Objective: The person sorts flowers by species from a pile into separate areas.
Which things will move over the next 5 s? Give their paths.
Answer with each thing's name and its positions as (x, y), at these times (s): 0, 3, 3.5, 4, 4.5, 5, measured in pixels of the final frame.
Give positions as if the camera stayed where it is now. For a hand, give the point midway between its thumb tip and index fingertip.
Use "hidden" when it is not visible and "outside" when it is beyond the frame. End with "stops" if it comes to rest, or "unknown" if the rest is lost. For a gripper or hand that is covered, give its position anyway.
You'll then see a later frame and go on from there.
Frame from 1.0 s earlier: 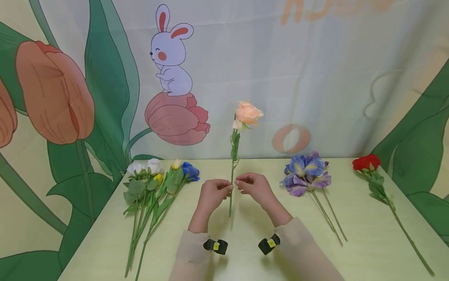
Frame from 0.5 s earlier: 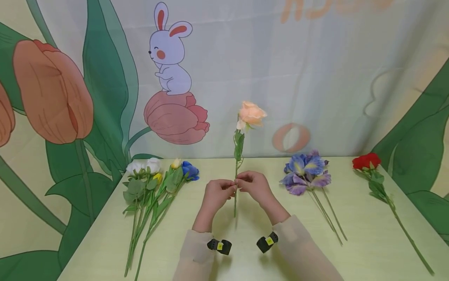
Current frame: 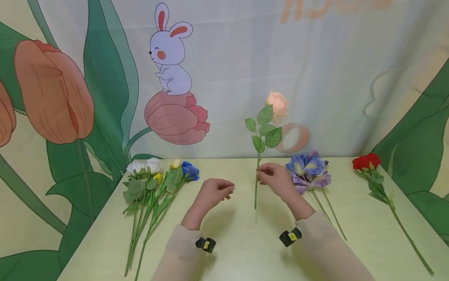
peach rose: (263, 140) hidden (392, 194) stops
blue rose: (175, 192) (174, 173) (193, 155) (216, 148) (232, 147) (237, 148)
left hand: (232, 183) (169, 204) (190, 190) (214, 186) (229, 185) (236, 186)

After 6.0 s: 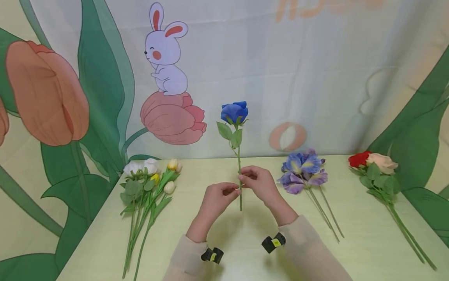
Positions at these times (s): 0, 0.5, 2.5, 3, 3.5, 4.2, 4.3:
blue rose: (238, 147) (271, 138) hidden (368, 196) stops
cream white tulip: (151, 222) (151, 222) (151, 220) (158, 212) (179, 194) (239, 176) (241, 177)
left hand: (237, 186) (199, 192) (145, 233) (154, 230) (179, 205) (234, 187) (237, 186)
right hand: (239, 172) (270, 166) unknown

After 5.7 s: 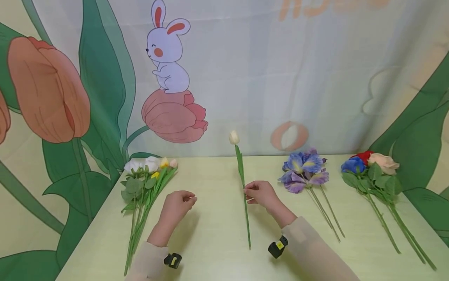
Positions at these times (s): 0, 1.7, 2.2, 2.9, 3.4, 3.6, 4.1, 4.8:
cream white tulip: (243, 187) (244, 199) (244, 201) (244, 200) (247, 202) stops
yellow and white tulip: (149, 199) (149, 199) (153, 195) (154, 195) (184, 188) (199, 188) (218, 190) (230, 184)
right hand: (243, 187) (243, 196) (242, 197) (242, 195) (229, 185) (223, 187) (220, 193) (229, 189)

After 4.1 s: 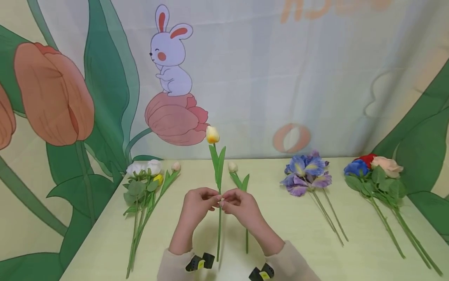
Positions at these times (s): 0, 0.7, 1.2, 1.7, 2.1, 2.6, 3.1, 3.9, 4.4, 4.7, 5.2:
yellow and white tulip: (220, 191) (233, 186) (242, 193) (246, 196) (250, 200) (252, 199) (250, 198) (246, 196) stops
pink tulip: (156, 201) (156, 201) (156, 201) (156, 201) (156, 201) (156, 201) (161, 196) (163, 191) (201, 189) (216, 192) (236, 199)
left hand: (220, 191) (222, 190) (177, 194) (163, 193) (160, 196) (159, 193) (160, 195) (168, 188) (203, 187) (219, 190) (235, 195)
right hand: (221, 195) (231, 191) (241, 193) (246, 196) (249, 198) (249, 200) (249, 201) (251, 193) (246, 186) (238, 194) (237, 201)

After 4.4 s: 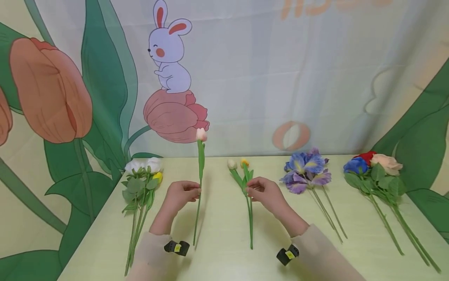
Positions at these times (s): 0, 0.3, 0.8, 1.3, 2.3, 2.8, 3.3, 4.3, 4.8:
pink tulip: (200, 187) (215, 192) (235, 199) (239, 198) (259, 201) (259, 201) (258, 202) (257, 212) (257, 212)
large white rose: (135, 201) (135, 201) (135, 201) (135, 201) (135, 201) (131, 201) (129, 201) (112, 185) (185, 158)
left hand: (202, 185) (218, 188) (235, 193) (235, 193) (138, 206) (143, 212) (142, 210) (143, 191) (197, 181)
right hand: (245, 184) (237, 192) (236, 199) (239, 197) (260, 198) (260, 200) (258, 200) (253, 184) (232, 182)

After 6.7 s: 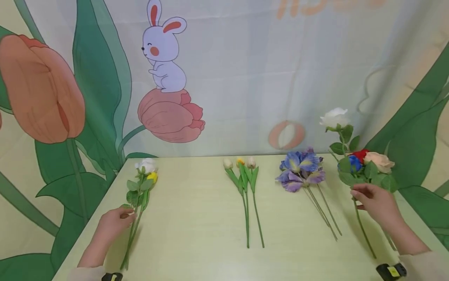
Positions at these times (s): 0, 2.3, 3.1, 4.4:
large white rose: (349, 173) (374, 189) stops
white rose: (139, 200) (129, 198) (171, 165) (237, 174)
left hand: (143, 206) (135, 212) (176, 192) (238, 198)
right hand: (341, 185) (374, 188) (305, 175) (237, 187)

